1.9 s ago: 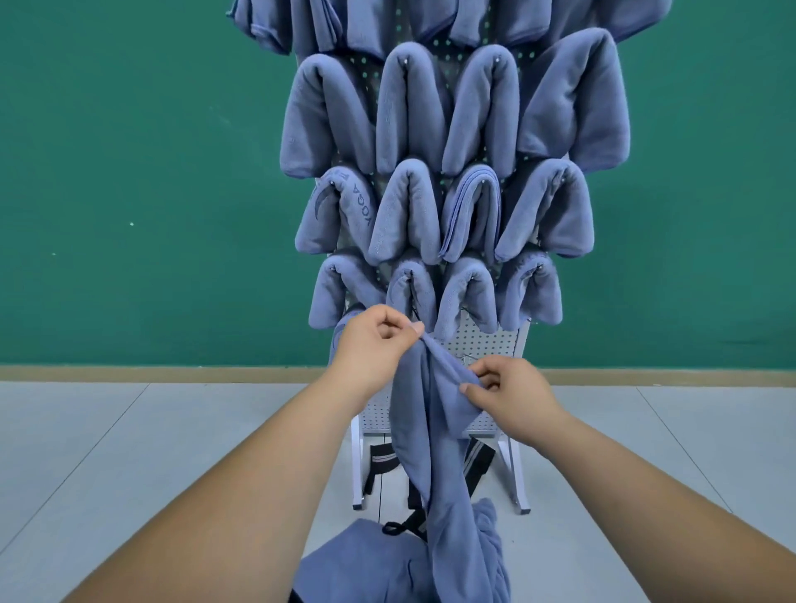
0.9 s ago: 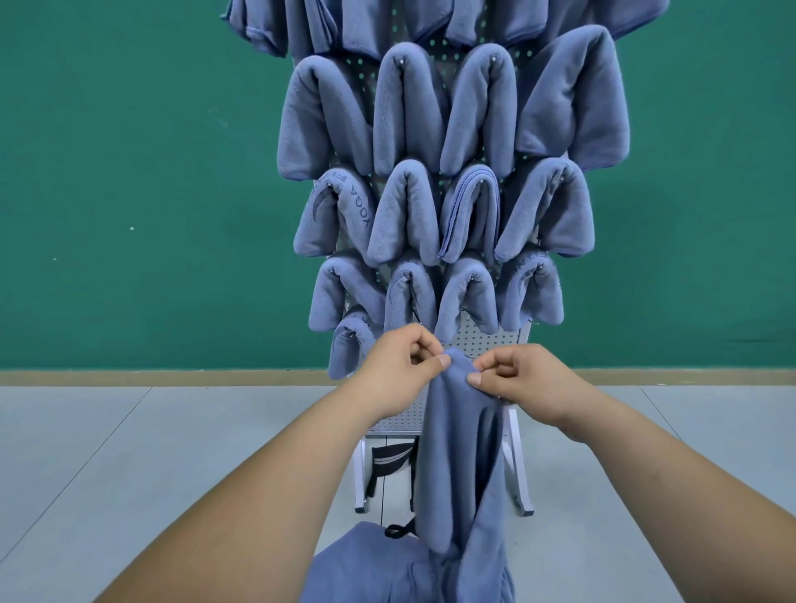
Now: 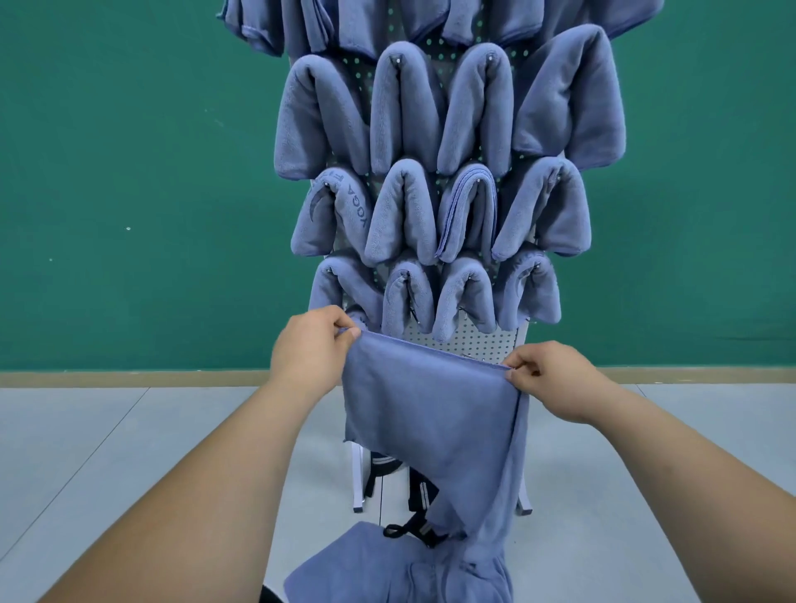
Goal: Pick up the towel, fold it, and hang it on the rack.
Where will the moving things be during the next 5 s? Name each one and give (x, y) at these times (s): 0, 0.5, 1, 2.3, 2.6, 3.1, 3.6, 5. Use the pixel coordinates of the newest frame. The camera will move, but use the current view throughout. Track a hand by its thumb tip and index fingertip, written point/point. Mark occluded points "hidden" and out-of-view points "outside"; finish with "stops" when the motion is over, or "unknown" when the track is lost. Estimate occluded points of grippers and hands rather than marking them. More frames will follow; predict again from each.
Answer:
blue towel: (442, 423) (448, 407) (446, 470) (472, 466) (431, 457) (454, 457) (453, 452) (435, 416)
left hand: (348, 330)/(351, 335) (389, 341)/(388, 329) (450, 365)/(443, 370) (406, 376)/(409, 356) (436, 373)/(438, 353) (443, 371)/(442, 359) (436, 363)/(434, 362) (333, 344)/(331, 347)
right hand: (514, 375)/(511, 382) (506, 362)/(496, 366) (478, 384)/(471, 386) (489, 393)/(471, 381) (453, 378)/(467, 387) (455, 373)/(453, 368) (457, 382)/(462, 379) (520, 361)/(533, 360)

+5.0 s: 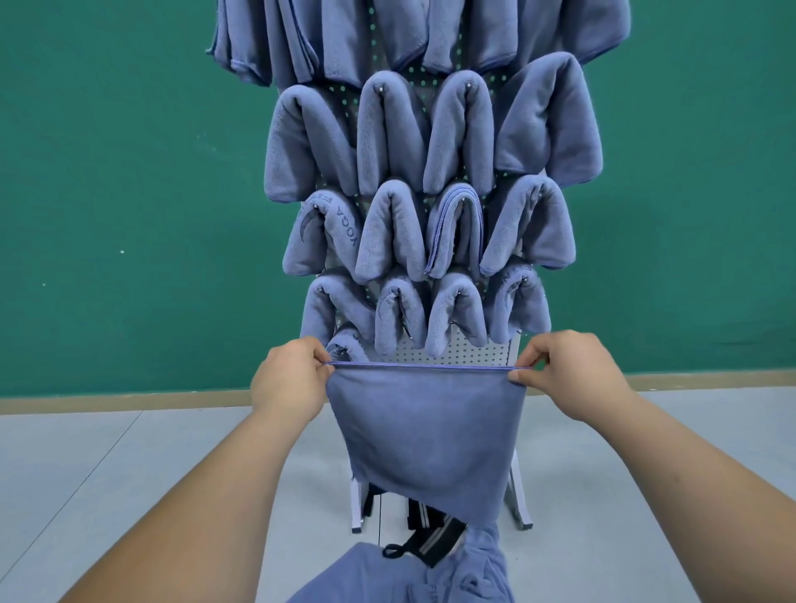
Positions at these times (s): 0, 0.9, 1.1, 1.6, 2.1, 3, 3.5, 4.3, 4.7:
blue towel: (429, 433) (450, 416) (448, 452) (451, 455) (448, 462) (421, 429) (423, 449) (431, 424) (414, 397)
left hand: (326, 363)/(324, 366) (348, 337)/(352, 346) (385, 359)/(386, 363) (437, 383)/(434, 382) (418, 398)/(449, 385) (386, 373)/(389, 370) (377, 371)/(375, 367) (404, 329)/(410, 324) (334, 321)/(341, 328)
right hand: (511, 374)/(524, 374) (535, 331)/(534, 342) (505, 354)/(506, 363) (449, 375)/(448, 373) (446, 388)/(447, 379) (480, 384)/(480, 386) (467, 380)/(468, 380) (466, 457)/(471, 441) (493, 436)/(505, 428)

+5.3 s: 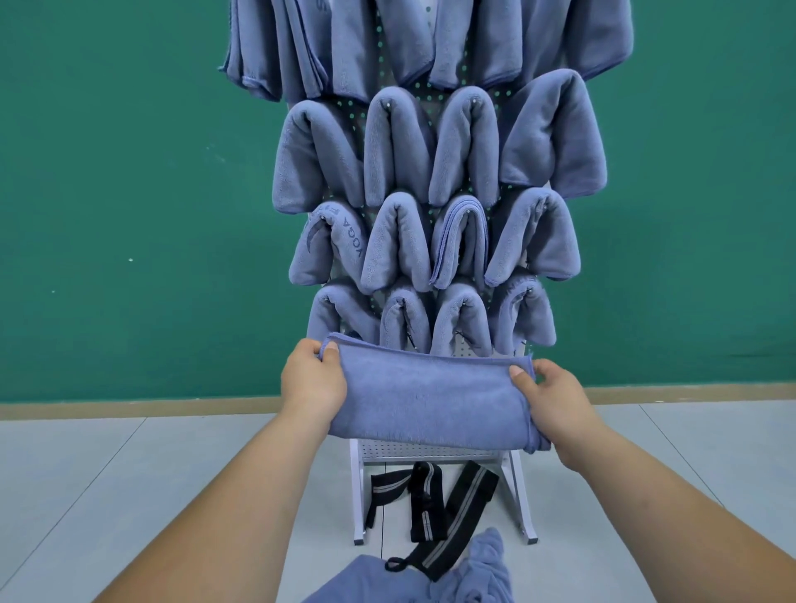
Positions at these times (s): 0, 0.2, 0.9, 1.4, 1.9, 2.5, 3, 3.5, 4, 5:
blue towel: (433, 398) (430, 422) (441, 409) (443, 401) (444, 401) (445, 376) (444, 413) (442, 429) (431, 409) (423, 399)
left hand: (325, 343)/(329, 360) (340, 370)/(341, 377) (345, 361)/(339, 332) (362, 396)/(371, 368) (357, 385)/(367, 376) (354, 350)/(356, 348) (358, 386)/(350, 391) (407, 403)/(399, 406) (443, 394)/(413, 400) (420, 405)/(418, 387)
right hand: (513, 365)/(510, 380) (510, 394)/(510, 396) (535, 384)/(505, 378) (539, 402)/(520, 378) (530, 416)/(517, 388) (538, 371)/(530, 357) (530, 405)/(528, 408) (481, 401)/(492, 419) (456, 418)/(431, 405) (419, 401)/(430, 377)

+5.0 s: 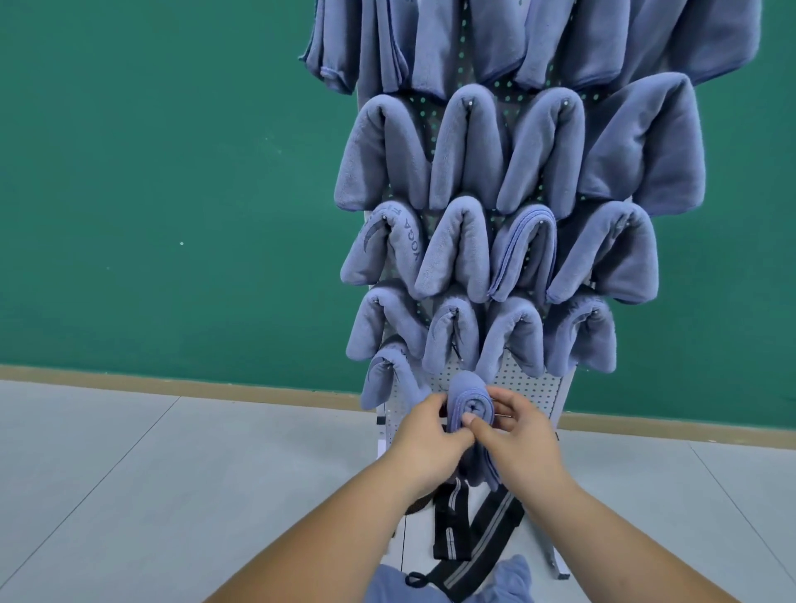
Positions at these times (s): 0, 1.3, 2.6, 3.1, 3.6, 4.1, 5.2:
blue towel: (470, 416) (464, 366) (453, 374) stops
blue towel with logo: (504, 586) (504, 586) (504, 586) (504, 586) outside outside (520, 542)
left hand: (469, 423)/(466, 404) (445, 373)/(449, 362) (416, 563)/(417, 518) outside outside (464, 594)/(461, 593) (516, 430)/(518, 437)
right hand: (466, 419)/(479, 394) (476, 362)/(469, 352) (495, 571)/(489, 516) outside outside outside/(496, 602) (527, 438)/(542, 460)

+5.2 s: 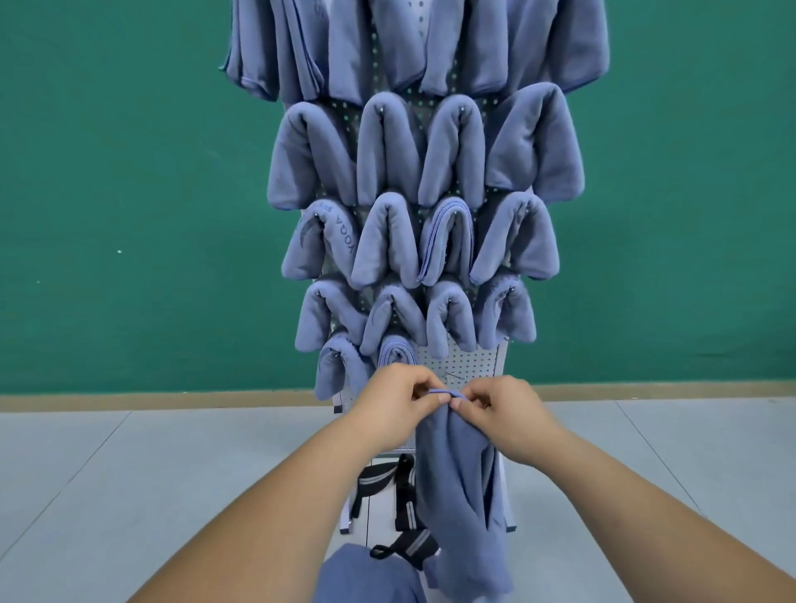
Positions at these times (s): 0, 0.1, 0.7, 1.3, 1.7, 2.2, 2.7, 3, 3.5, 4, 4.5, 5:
blue towel with logo: (463, 497) (455, 493) (454, 434) (483, 435) (439, 472) (451, 410) (456, 428) (451, 417) (490, 450) (448, 447) (480, 456) (456, 429)
left hand: (444, 395)/(445, 401) (442, 394)/(441, 401) (406, 346)/(412, 353) (408, 376)/(410, 368) (460, 393)/(455, 397) (426, 357)/(429, 360) (391, 335)/(396, 340) (369, 348)/(372, 351) (433, 361)/(430, 352) (466, 370)/(461, 358) (464, 381)/(464, 367) (402, 342)/(405, 340)
right hand: (454, 401)/(466, 418) (451, 400)/(468, 419) (519, 390)/(529, 398) (514, 392)/(504, 399) (479, 392)/(478, 402) (513, 400)/(515, 398) (541, 392)/(524, 389) (535, 377)/(545, 380) (494, 382)/(478, 358) (470, 378)/(486, 385) (475, 384)/(485, 395) (515, 397)/(518, 389)

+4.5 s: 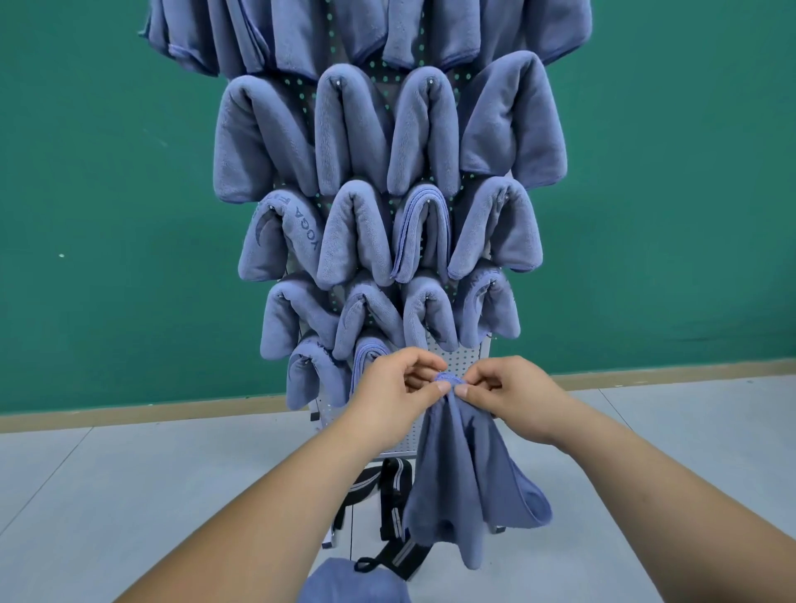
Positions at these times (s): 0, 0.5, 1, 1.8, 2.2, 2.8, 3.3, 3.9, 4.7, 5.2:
blue towel with logo: (464, 470) (438, 440) (439, 416) (447, 447) (444, 420) (452, 454) (434, 453) (441, 458) (440, 440) (449, 465)
left hand: (445, 386)/(444, 371) (376, 346)/(379, 344) (361, 359)/(364, 358) (330, 364)/(334, 362) (353, 365)/(353, 369) (385, 369)/(383, 375) (436, 394)/(436, 393) (408, 395)/(423, 386) (393, 387)/(393, 380) (439, 408)/(442, 380)
right hand: (456, 389)/(467, 400) (500, 399)/(503, 390) (550, 376)/(556, 384) (528, 393)/(541, 389) (550, 374)/(558, 376) (518, 365)/(521, 373) (450, 387)/(445, 387) (452, 395)/(455, 394) (486, 398)/(489, 394) (448, 399)/(454, 399)

